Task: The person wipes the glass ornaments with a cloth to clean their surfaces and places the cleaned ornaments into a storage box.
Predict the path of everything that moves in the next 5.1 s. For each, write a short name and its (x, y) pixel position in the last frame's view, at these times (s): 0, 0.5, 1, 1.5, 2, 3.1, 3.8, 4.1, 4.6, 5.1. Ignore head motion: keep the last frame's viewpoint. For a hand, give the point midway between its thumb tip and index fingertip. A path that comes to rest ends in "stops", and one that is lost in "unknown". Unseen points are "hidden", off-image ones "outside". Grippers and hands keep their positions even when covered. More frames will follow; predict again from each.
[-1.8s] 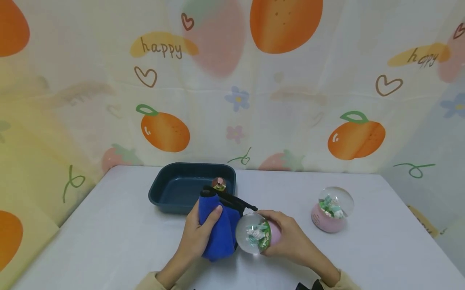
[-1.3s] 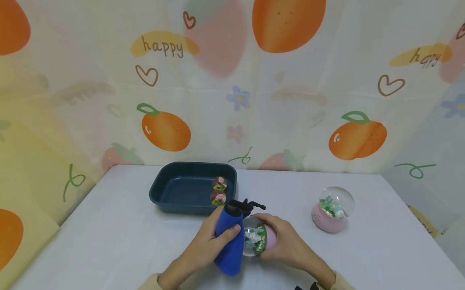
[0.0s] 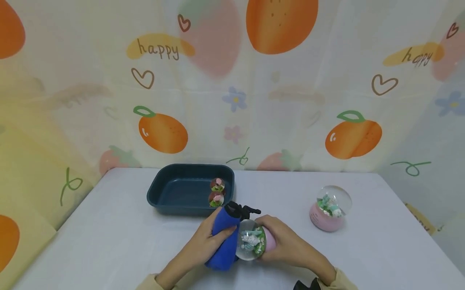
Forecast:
blue cloth with black trim: (225, 237) (239, 243) (229, 238) (235, 243) (229, 243) (230, 240) (233, 241) (233, 243) (228, 244) (233, 249)
glass snow globe with pink base: (256, 240) (259, 240) (258, 239) (260, 239) (259, 242) (257, 241) (259, 241) (260, 245) (258, 247) (259, 249)
left hand: (233, 217) (243, 226) (235, 222) (241, 225) (239, 226) (237, 227) (240, 226) (241, 228) (237, 224) (242, 233)
right hand: (250, 241) (249, 241) (252, 240) (251, 242) (252, 246) (249, 245) (249, 244) (251, 245) (252, 252) (252, 252)

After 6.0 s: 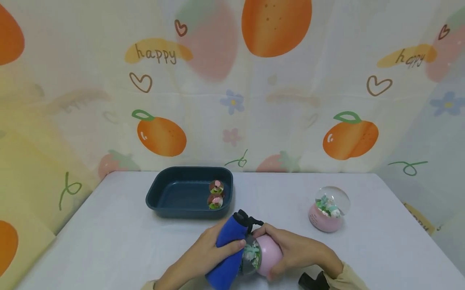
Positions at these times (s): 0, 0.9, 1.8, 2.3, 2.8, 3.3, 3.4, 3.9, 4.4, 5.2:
blue cloth with black trim: (229, 250) (232, 247) (227, 247) (228, 244) (227, 240) (231, 241) (230, 244) (229, 247) (221, 245) (224, 243)
glass snow globe with pink base: (260, 255) (262, 251) (257, 249) (256, 242) (256, 236) (258, 235) (257, 237) (256, 244) (256, 248) (258, 236)
left hand: (239, 228) (242, 233) (236, 225) (235, 222) (231, 217) (235, 223) (236, 226) (237, 226) (228, 217) (234, 225)
right hand: (255, 255) (257, 252) (252, 251) (248, 244) (252, 235) (251, 233) (251, 236) (246, 243) (248, 249) (253, 231)

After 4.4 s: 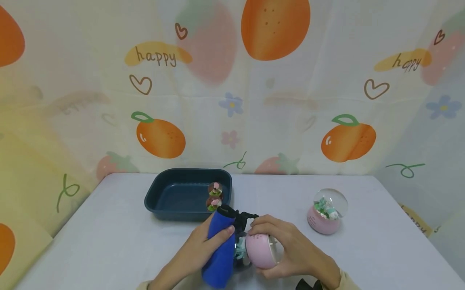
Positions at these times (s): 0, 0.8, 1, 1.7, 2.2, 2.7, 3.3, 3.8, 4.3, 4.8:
glass snow globe with pink base: (255, 250) (257, 238) (257, 231) (256, 239) (257, 236) (254, 243) (253, 243) (249, 244) (248, 238) (250, 233)
left hand: (227, 219) (233, 227) (231, 226) (236, 229) (232, 224) (229, 220) (226, 220) (220, 216) stops
right hand: (247, 251) (252, 232) (251, 225) (245, 234) (248, 231) (246, 238) (248, 243) (248, 245) (247, 233) (246, 227)

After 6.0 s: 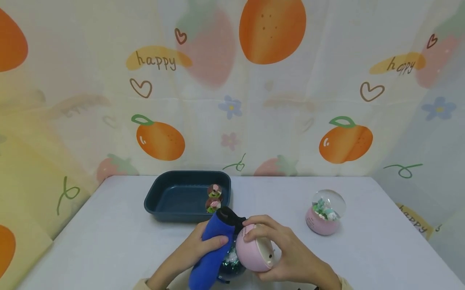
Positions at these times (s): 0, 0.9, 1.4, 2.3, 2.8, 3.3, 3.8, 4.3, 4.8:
blue cloth with black trim: (214, 247) (209, 249) (212, 242) (216, 232) (218, 234) (219, 235) (219, 239) (222, 240) (227, 248)
glass snow globe with pink base: (247, 251) (244, 257) (246, 242) (263, 225) (263, 233) (261, 238) (254, 237) (249, 241) (247, 249)
right hand: (246, 255) (248, 261) (252, 245) (258, 222) (255, 227) (253, 232) (248, 231) (238, 238) (235, 245)

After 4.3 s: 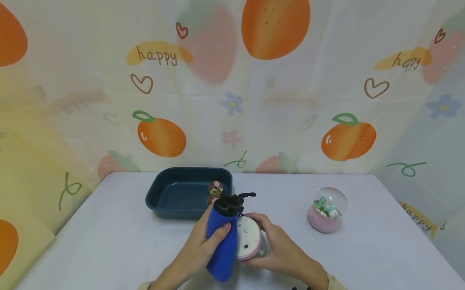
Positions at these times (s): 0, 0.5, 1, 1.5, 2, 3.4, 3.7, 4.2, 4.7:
blue cloth with black trim: (223, 238) (228, 245) (219, 238) (228, 245) (219, 237) (211, 229) (214, 231) (225, 239) (216, 232)
glass snow globe with pink base: (250, 238) (248, 246) (243, 246) (246, 250) (244, 248) (251, 231) (250, 230) (254, 234) (250, 235)
left hand: (225, 212) (235, 223) (223, 212) (234, 223) (227, 216) (211, 208) (215, 209) (232, 220) (221, 211)
right hand: (239, 235) (236, 242) (238, 249) (236, 250) (239, 251) (247, 229) (248, 228) (246, 232) (244, 232)

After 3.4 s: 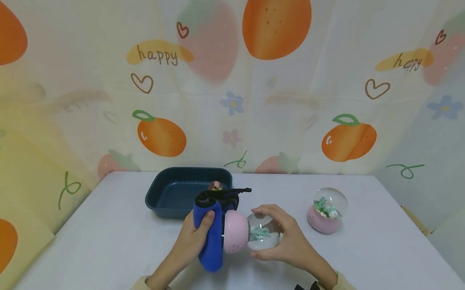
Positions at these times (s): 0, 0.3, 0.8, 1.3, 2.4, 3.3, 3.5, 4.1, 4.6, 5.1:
blue cloth with black trim: (211, 230) (214, 231) (226, 239) (217, 233) (213, 238) (220, 243) (223, 247) (223, 251) (224, 251) (220, 249)
glass snow globe with pink base: (251, 232) (251, 231) (255, 235) (250, 236) (249, 249) (250, 248) (252, 248) stops
left hand: (211, 208) (216, 209) (232, 220) (221, 212) (223, 212) (231, 225) (233, 228) (235, 233) (234, 233) (231, 229)
right hand: (247, 230) (248, 229) (246, 232) (244, 232) (241, 246) (246, 247) (247, 248) (245, 248) (247, 243) (250, 242)

